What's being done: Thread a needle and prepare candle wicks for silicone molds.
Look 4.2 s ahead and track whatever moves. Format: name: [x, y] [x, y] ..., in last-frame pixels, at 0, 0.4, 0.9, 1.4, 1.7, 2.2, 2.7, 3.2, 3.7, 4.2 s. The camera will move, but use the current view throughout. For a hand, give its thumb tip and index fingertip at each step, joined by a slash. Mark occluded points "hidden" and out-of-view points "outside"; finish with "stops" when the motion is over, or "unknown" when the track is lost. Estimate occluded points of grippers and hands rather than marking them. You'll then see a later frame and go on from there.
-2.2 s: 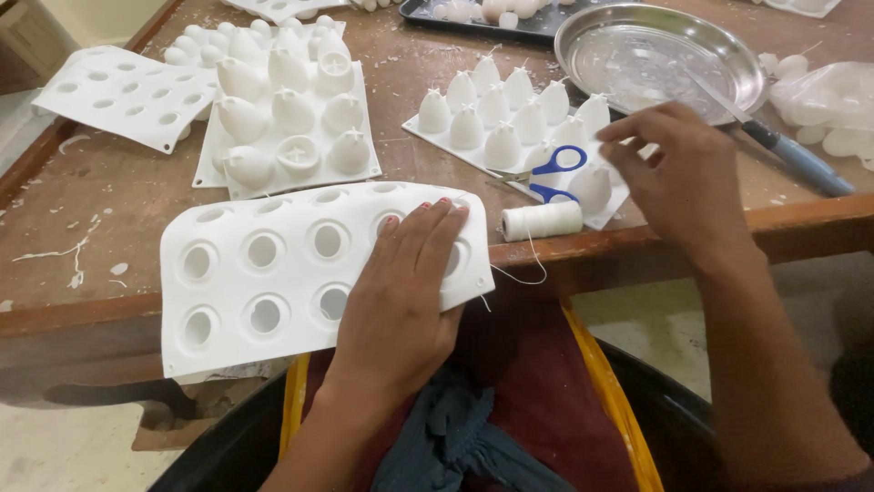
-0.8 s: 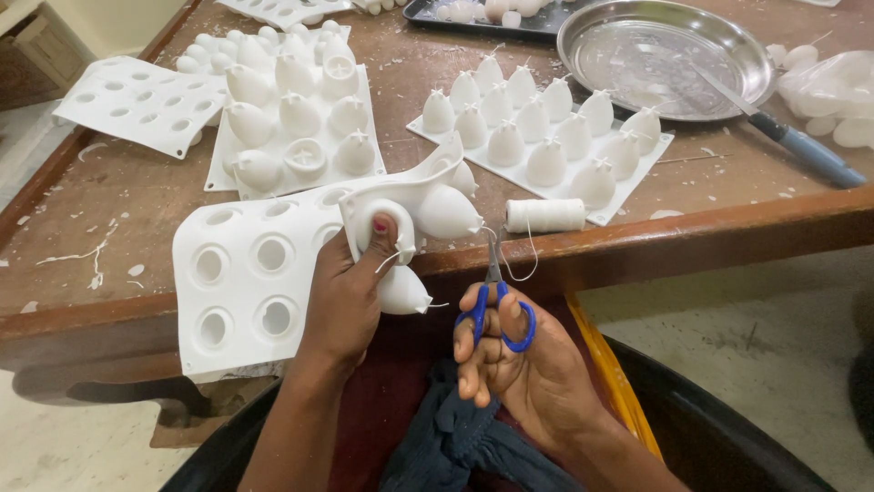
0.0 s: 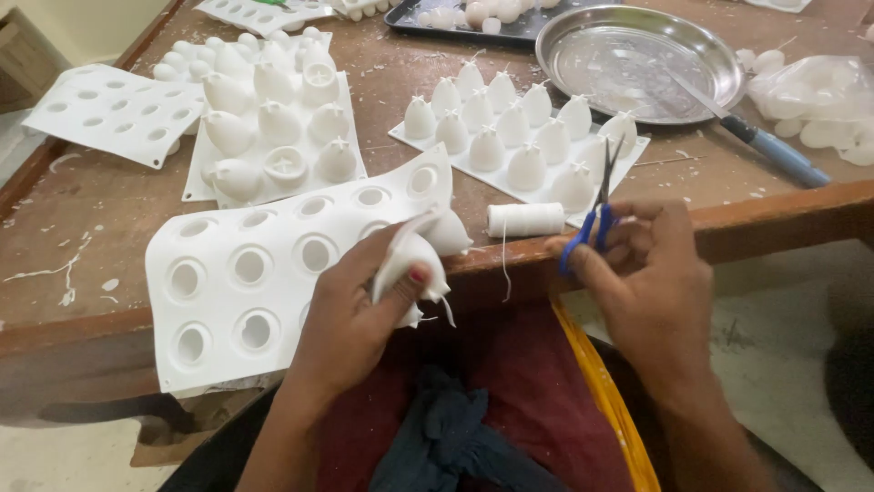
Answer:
white silicone mold with round openings: [300, 271] [319, 264] [293, 263] [291, 247] [293, 248] [290, 240] stops
small blue-handled scissors: [598, 216] [504, 136] [500, 126] [481, 168] [466, 182] [482, 190] stops
long metal needle: [661, 161] [661, 161] [661, 161] [661, 161] [661, 161] [661, 161] hidden hidden hidden [455, 274]
left hand: [426, 265]/[426, 226] [425, 319]/[445, 220] [389, 246]/[412, 169] [440, 251]/[447, 174] [434, 252]/[447, 188] [497, 276]/[519, 254] [512, 301]/[530, 272] [485, 300]/[492, 280] [496, 329]/[508, 318] [478, 311]/[485, 311]
right hand: [559, 249]/[608, 213] [512, 153]/[520, 132] [513, 140]/[514, 128] [502, 174]/[491, 169] [497, 189]/[491, 190] [655, 120]/[651, 112] [673, 162]/[673, 157] [580, 217]/[563, 219] [498, 279]/[482, 273] [549, 286]/[529, 271]

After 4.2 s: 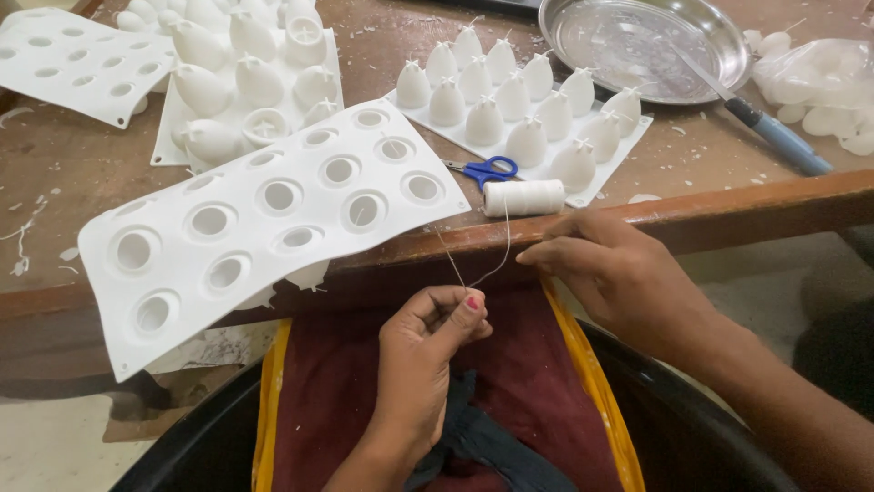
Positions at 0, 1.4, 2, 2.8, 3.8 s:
long metal needle: [451, 260] [473, 274] [480, 275] [479, 280] [439, 278]
left hand: [474, 299]/[481, 299] [490, 310]/[504, 310] [496, 312]/[498, 311] [494, 316]/[492, 323] [459, 312]/[454, 312]
right hand: [550, 275]/[530, 259] [529, 279]/[516, 268] [530, 282]/[517, 271] [531, 278]/[522, 261] [512, 345]/[505, 326]

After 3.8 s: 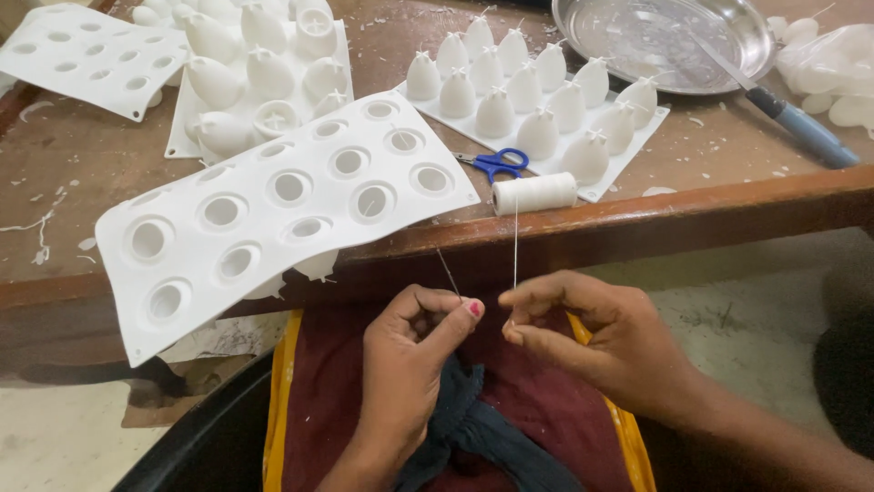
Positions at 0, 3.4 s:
long metal needle: [451, 276] [477, 218]
left hand: [471, 311]/[466, 311] [502, 228]/[504, 234]
right hand: [526, 346]/[518, 325] [761, 183]/[744, 191]

